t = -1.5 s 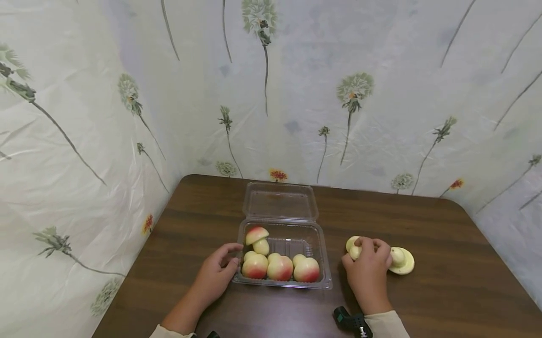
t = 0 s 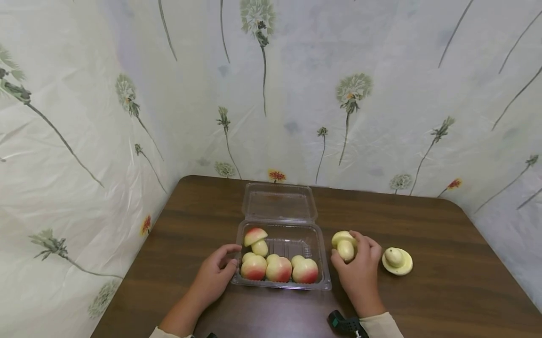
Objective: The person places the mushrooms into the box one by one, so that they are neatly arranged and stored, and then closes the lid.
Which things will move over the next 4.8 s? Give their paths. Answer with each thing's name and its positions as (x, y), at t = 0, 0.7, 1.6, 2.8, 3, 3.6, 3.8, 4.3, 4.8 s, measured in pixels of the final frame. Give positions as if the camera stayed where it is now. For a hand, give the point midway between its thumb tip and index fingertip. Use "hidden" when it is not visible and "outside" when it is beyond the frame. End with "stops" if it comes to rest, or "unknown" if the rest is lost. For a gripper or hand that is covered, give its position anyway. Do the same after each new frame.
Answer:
yellow mushroom with red-tinted cap: (344, 245) (341, 244) (334, 244) (307, 242) (304, 241) (289, 236) (284, 234) (278, 238) (276, 239)
right hand: (349, 239) (347, 240) (342, 242) (314, 240) (311, 239) (296, 234) (291, 233) (285, 235) (286, 236)

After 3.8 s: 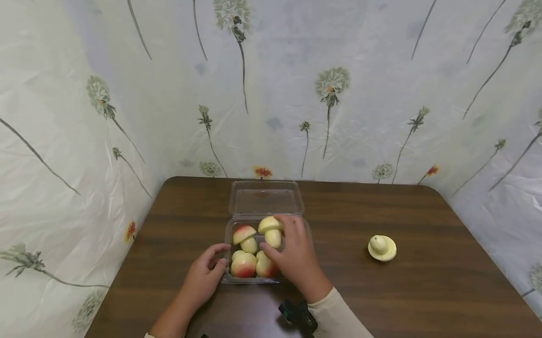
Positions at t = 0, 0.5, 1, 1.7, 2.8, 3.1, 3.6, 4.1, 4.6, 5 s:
right hand: (278, 229) (272, 231) (273, 232) (274, 232) (274, 234) (275, 237) (279, 239) (280, 241) (283, 245) (284, 239)

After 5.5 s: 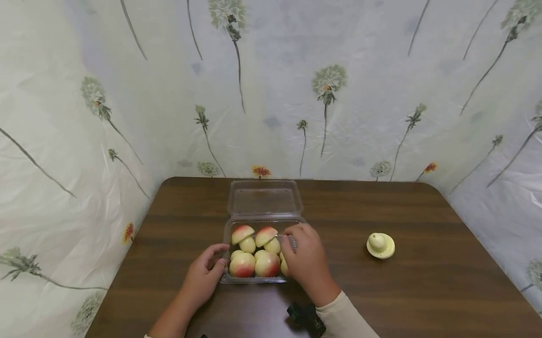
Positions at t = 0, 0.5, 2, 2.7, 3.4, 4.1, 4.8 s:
right hand: (293, 234) (314, 233) (352, 235) (363, 234) (372, 234) (382, 238) (385, 238)

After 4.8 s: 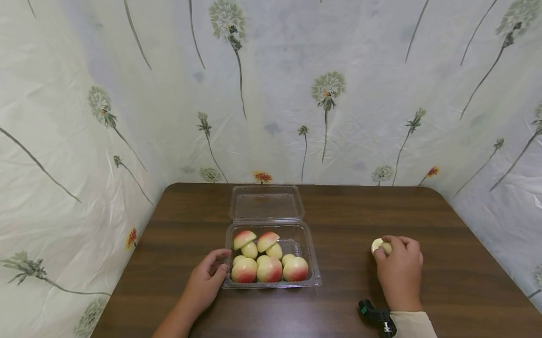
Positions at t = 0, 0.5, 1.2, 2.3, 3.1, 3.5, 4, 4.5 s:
yellow mushroom with red-tinted cap: (380, 247) (373, 246) (357, 243) (337, 240) (328, 237) (320, 235) (309, 234) (302, 236)
right hand: (387, 243) (381, 242) (368, 240) (352, 243) (344, 240) (334, 239) (323, 236) (316, 238)

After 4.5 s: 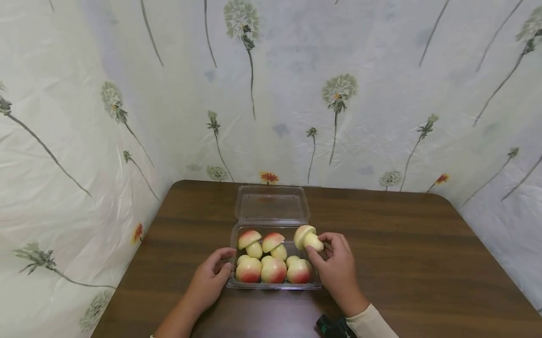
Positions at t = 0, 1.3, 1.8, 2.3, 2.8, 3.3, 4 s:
yellow mushroom with red-tinted cap: (307, 238) (299, 243) stops
right hand: (322, 241) (313, 246) (315, 247) (315, 247) (315, 250) (343, 230) (342, 215)

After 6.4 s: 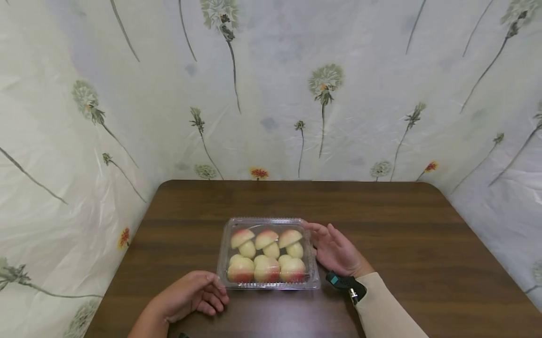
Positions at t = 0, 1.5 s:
right hand: (324, 222) (318, 263)

